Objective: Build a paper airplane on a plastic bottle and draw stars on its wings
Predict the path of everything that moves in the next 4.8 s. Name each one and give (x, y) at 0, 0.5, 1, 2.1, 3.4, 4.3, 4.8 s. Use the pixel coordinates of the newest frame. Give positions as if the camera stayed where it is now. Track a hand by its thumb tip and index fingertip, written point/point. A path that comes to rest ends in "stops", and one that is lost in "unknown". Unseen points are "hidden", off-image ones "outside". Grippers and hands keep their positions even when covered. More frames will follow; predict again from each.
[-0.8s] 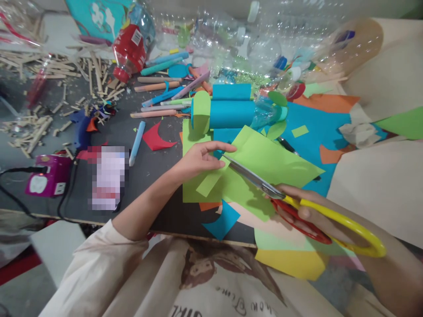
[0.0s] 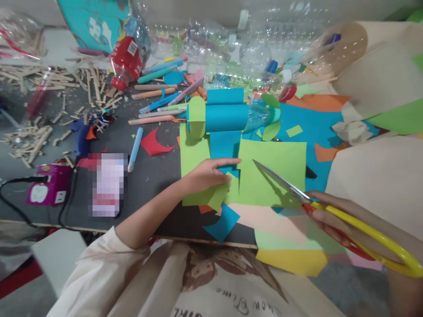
red and yellow handled scissors: hidden hidden (307, 176) (318, 178) stops
light green paper strip: (223, 187) (218, 172) (220, 159) (275, 119) (285, 113) stops
plastic bottle airplane with blue paper wings: (231, 117) (231, 117) (231, 117) (227, 117) (232, 132) stops
dark blue hot glue gun: (83, 133) (83, 133) (83, 133) (83, 133) (83, 133) (69, 117) (173, 122)
left hand: (232, 177)/(239, 162) (225, 157)/(222, 154) (219, 155)/(217, 138) (187, 132)/(183, 119) (204, 145)/(188, 112) (92, 124)/(76, 125) (174, 147)/(155, 123)

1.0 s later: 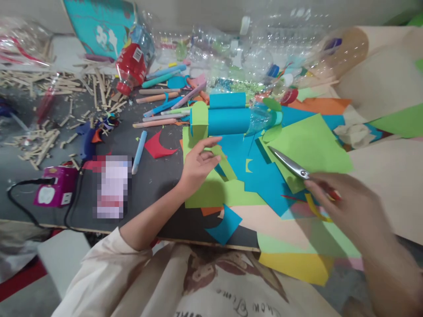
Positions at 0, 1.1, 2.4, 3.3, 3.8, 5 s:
red and yellow handled scissors: (309, 179) (321, 181) stops
light green paper strip: (223, 162) (277, 123) (277, 118) stops
plastic bottle airplane with blue paper wings: (233, 121) (229, 120) (234, 134) stops
dark blue hot glue gun: (89, 136) (89, 136) (89, 136) (77, 122) (177, 126) (196, 134)
left hand: (221, 157)/(220, 141) (191, 135)/(186, 122) (207, 147)/(191, 115) (98, 127)/(83, 128) (177, 150)/(159, 126) (184, 152)/(178, 136)
right hand: (304, 185)/(302, 183) (282, 134)/(281, 142) (254, 151)/(262, 132) (249, 153)/(257, 129) (249, 155)/(254, 130) (247, 158)/(252, 132)

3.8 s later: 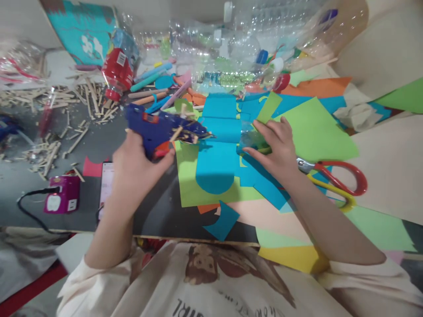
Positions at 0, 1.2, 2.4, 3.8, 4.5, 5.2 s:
dark blue hot glue gun: (159, 129) (181, 134) (165, 136) (160, 139) (86, 138) (88, 142)
left hand: (168, 152)/(148, 130) (176, 153)/(168, 138) (165, 155)/(155, 137) (161, 157)/(150, 146) (108, 142)/(82, 146) (195, 150)/(204, 143)
right hand: (242, 150)/(246, 123) (240, 153)/(245, 126) (241, 152)/(246, 125) (242, 152)/(245, 125) (243, 149)/(247, 124) (255, 147)/(256, 125)

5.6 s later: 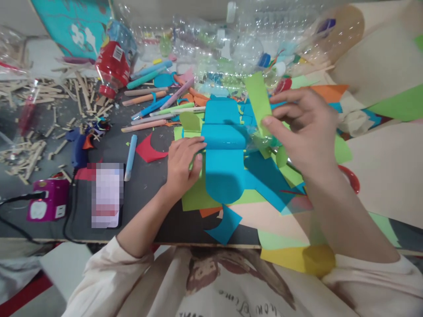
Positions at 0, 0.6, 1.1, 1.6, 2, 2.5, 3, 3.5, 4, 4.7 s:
light green paper strip: (259, 104) (231, 127) (228, 140) stops
right hand: (263, 122)/(268, 109) (239, 125)/(241, 129) (231, 137)/(231, 142) (230, 137)/(229, 144) (230, 137)/(229, 144) (239, 137)/(231, 135) (237, 137)/(232, 130) (261, 113)/(260, 111) (241, 137)/(243, 128) (219, 140)/(234, 99)

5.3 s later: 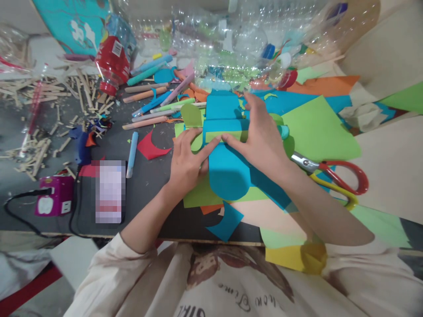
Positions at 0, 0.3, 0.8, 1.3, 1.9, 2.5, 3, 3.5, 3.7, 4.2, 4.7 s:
left hand: (209, 154)/(219, 137) (208, 151)/(218, 137) (204, 150)/(218, 139) (211, 155)/(224, 138) (209, 152)/(219, 139) (197, 148)/(208, 141) (207, 155)/(219, 140) (200, 157)/(217, 141) (200, 155)/(213, 143) (207, 153)/(223, 139) (202, 153)/(215, 141)
right hand: (222, 135)/(234, 95) (225, 136)/(233, 97) (236, 135)/(231, 101) (231, 133)/(235, 97) (231, 138)/(227, 104) (240, 135)/(229, 107) (225, 136)/(225, 106) (231, 137)/(226, 105) (237, 136)/(228, 106) (226, 138)/(231, 93) (236, 135)/(231, 98)

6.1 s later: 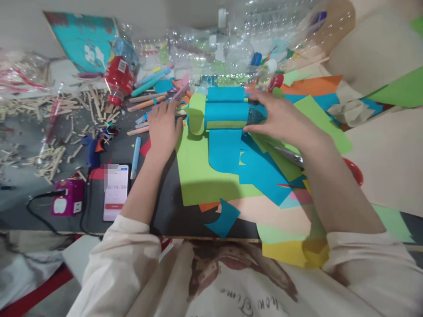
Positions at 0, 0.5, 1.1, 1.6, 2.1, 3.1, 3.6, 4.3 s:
plastic bottle airplane with blue paper wings: (230, 115) (226, 117) (226, 116) (226, 116) (225, 117) (225, 131) stops
white marker pen: hidden (173, 100) (216, 131) (245, 166) (259, 152) (239, 157) stops
left hand: (182, 117)/(178, 106) (171, 113)/(154, 114) (196, 146)/(201, 144) (203, 161)/(209, 160) (215, 165)/(223, 158) (228, 189)/(230, 184) stops
right hand: (242, 130)/(240, 103) (237, 130)/(233, 101) (223, 155)/(224, 150) (237, 159)/(224, 160) (257, 142)/(245, 150) (221, 160)/(223, 160) (217, 161)/(220, 162) (219, 161)/(222, 163)

